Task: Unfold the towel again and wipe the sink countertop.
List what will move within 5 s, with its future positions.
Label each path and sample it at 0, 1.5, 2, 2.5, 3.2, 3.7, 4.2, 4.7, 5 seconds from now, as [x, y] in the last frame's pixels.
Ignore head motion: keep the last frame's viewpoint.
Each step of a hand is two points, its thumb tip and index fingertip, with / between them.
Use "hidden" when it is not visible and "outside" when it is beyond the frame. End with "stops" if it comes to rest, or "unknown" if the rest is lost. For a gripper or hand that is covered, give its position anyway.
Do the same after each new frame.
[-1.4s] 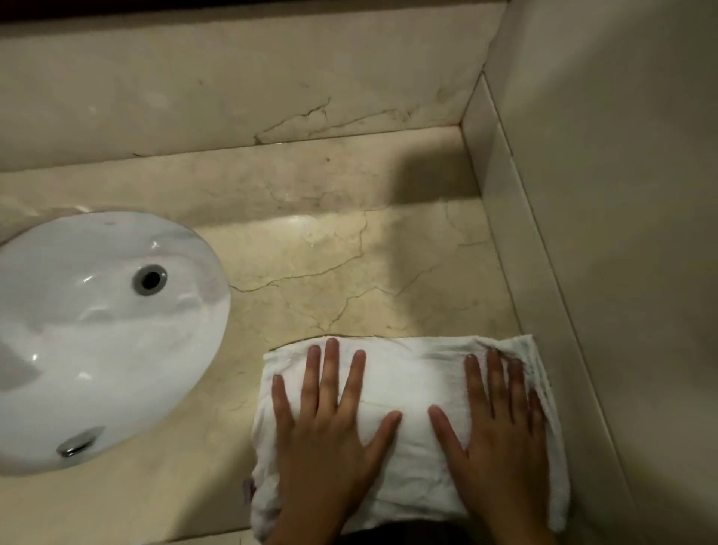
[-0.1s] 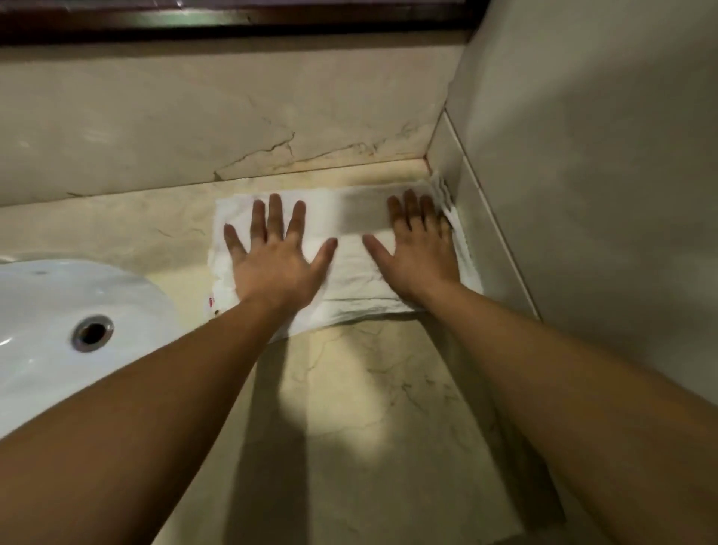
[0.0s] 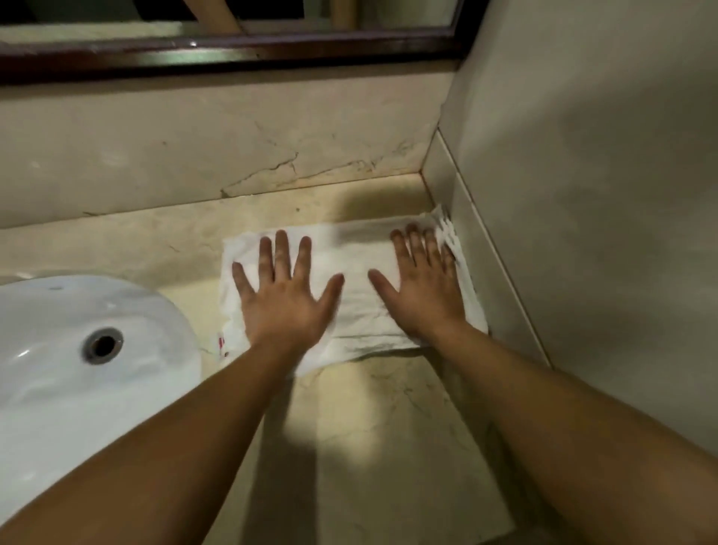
white towel: [352, 292] [356, 236] [296, 244] [235, 252] [52, 273] outside [129, 258] [214, 258] [141, 264]
left hand: [338, 273]/[303, 233] [339, 221]/[307, 187] unknown
right hand: [375, 268]/[403, 227] [361, 213]/[382, 185] unknown

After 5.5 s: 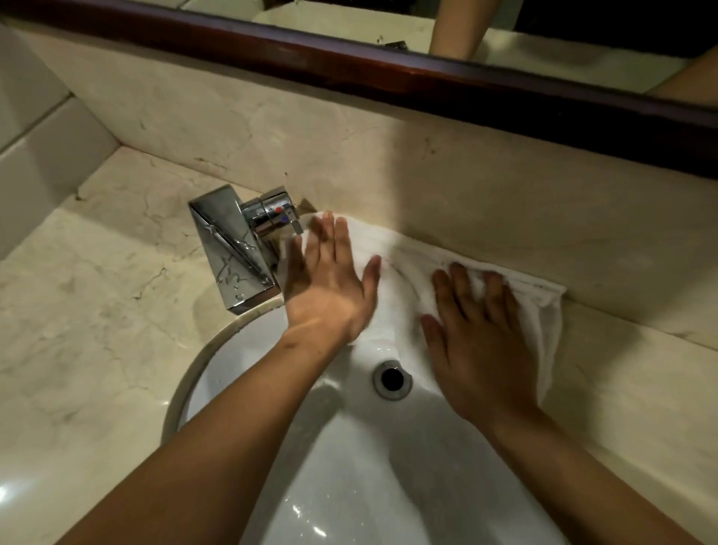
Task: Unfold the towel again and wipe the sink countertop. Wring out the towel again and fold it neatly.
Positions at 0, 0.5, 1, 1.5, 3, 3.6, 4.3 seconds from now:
white towel: [409, 298] [393, 302] [317, 291] [299, 303] outside outside outside
left hand: [371, 254]/[333, 216] [352, 286]/[312, 245] [280, 334]/[239, 307] [246, 320]/[207, 282] outside outside outside
right hand: [431, 314]/[447, 276] [427, 297]/[431, 272] [332, 282]/[332, 255] [325, 291]/[325, 257] outside outside outside

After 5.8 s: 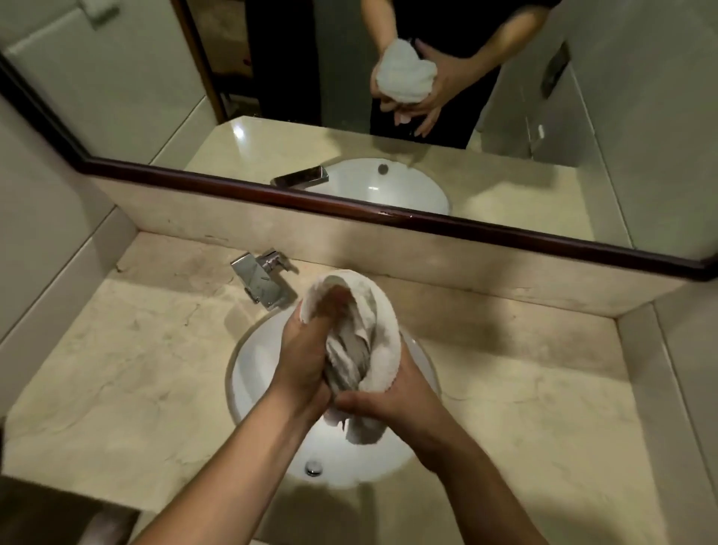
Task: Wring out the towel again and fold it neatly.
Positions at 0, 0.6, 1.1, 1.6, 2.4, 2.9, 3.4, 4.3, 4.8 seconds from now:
white towel: [357, 348] [361, 351] [333, 336] [328, 342] [327, 336] [335, 367] [326, 375] [331, 379] [324, 373]
left hand: [349, 284]/[355, 291] [320, 252]/[354, 256] [329, 274]/[318, 276] [331, 289]/[319, 298] [336, 305]/[350, 295] [343, 323]/[339, 339] [345, 334]/[346, 343] [346, 345]/[339, 350] [332, 325]/[346, 334]
right hand: [326, 406]/[357, 325] [361, 378]/[325, 374] [348, 350]/[301, 341] [298, 370]/[333, 333] [329, 387]/[304, 363] [316, 394]/[338, 372] [311, 402]/[322, 389] [314, 413]/[322, 400] [306, 418]/[310, 404]

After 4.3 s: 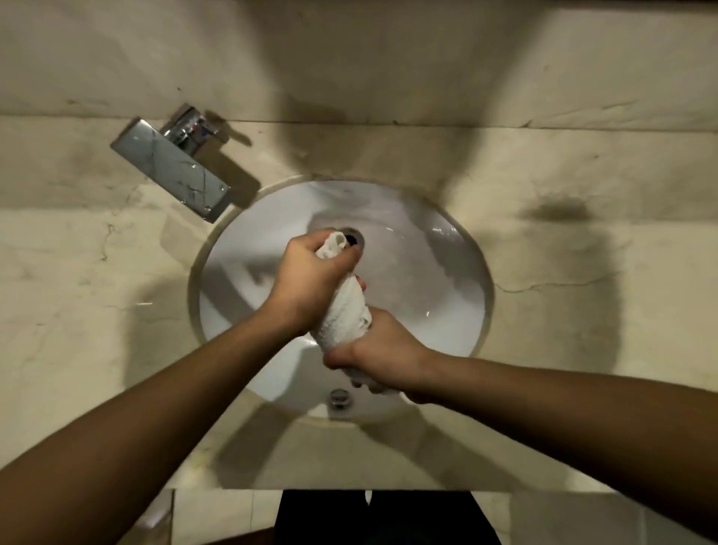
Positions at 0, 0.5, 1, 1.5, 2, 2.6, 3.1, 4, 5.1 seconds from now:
white towel: [342, 309] [333, 319] [337, 332] [335, 301] [328, 310] [341, 289] [313, 259] hidden hidden
left hand: [355, 252]/[346, 264] [330, 239]/[356, 243] [360, 209]/[334, 251] [329, 243]/[335, 261] [321, 257]/[324, 251] [319, 224]/[290, 227] [164, 185]/[249, 156] unknown
right hand: [328, 362]/[335, 340] [320, 393]/[320, 360] [335, 439]/[317, 346] [319, 346]/[331, 321] [317, 353]/[324, 333] [359, 329]/[363, 285] [509, 183]/[427, 227] unknown

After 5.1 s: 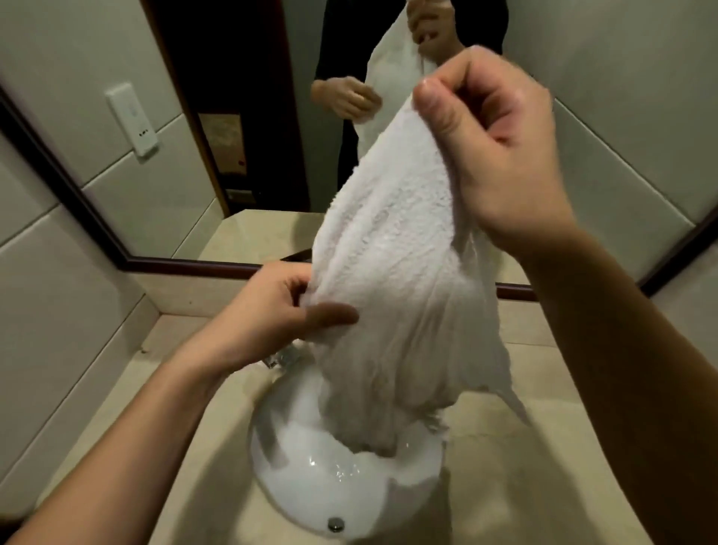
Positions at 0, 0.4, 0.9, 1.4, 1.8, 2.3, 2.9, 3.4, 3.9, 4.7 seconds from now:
white towel: [402, 292] [395, 285] [352, 268] [301, 341] [301, 293] [296, 309] [262, 307] [277, 321] [295, 324] [297, 320]
left hand: [357, 308]/[351, 304] [335, 310]/[335, 303] [298, 336]/[312, 336] [272, 232]/[316, 238] [241, 228]/[296, 237] [243, 206]/[283, 209] [184, 215]/[242, 220] [152, 210]/[204, 212] [139, 246]/[156, 261] [163, 252]/[163, 254]
right hand: [416, 95]/[415, 119] [450, 45]/[451, 73] outside/[431, 21] [392, 339]/[378, 366] [361, 326]/[350, 346] [333, 332]/[328, 340] [338, 338]/[336, 338] [405, 299]/[413, 315] [447, 271]/[434, 275] [455, 262]/[451, 265]

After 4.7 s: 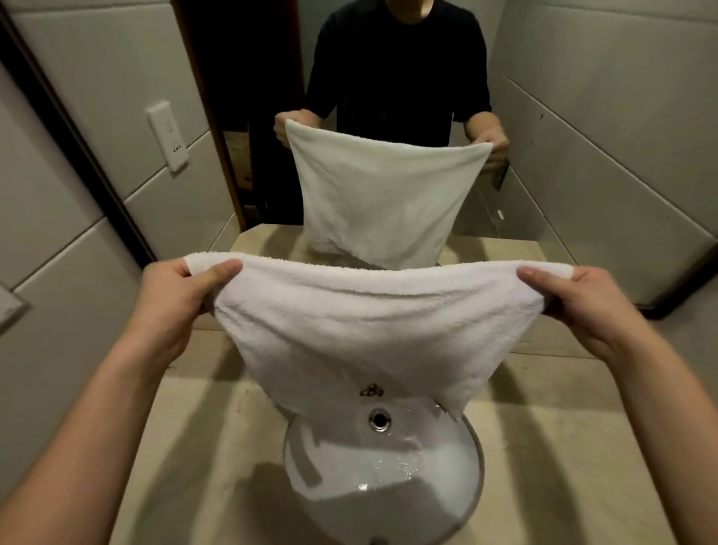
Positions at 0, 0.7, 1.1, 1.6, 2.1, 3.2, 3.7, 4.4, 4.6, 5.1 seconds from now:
white towel: [372, 331] [393, 309] [401, 285] [406, 304] [387, 301] [384, 365] [380, 326] [341, 320] [336, 289] [261, 329]
left hand: [238, 265]/[239, 267] [222, 249]/[222, 239] [215, 230]/[199, 204] [224, 245]/[229, 262] [205, 222]/[199, 234] [373, 268]/[384, 266] [355, 260]/[370, 245] [271, 231]/[290, 217] [239, 226]/[249, 213] [149, 262]/[153, 248]
right hand: [526, 274]/[517, 277] [568, 230]/[555, 224] [591, 208]/[593, 203] [602, 205]/[612, 216] [560, 225]/[574, 226] [399, 264]/[392, 276] [447, 216]/[407, 236] [412, 279]/[409, 273] [415, 252]/[417, 253] [323, 259]/[321, 260]

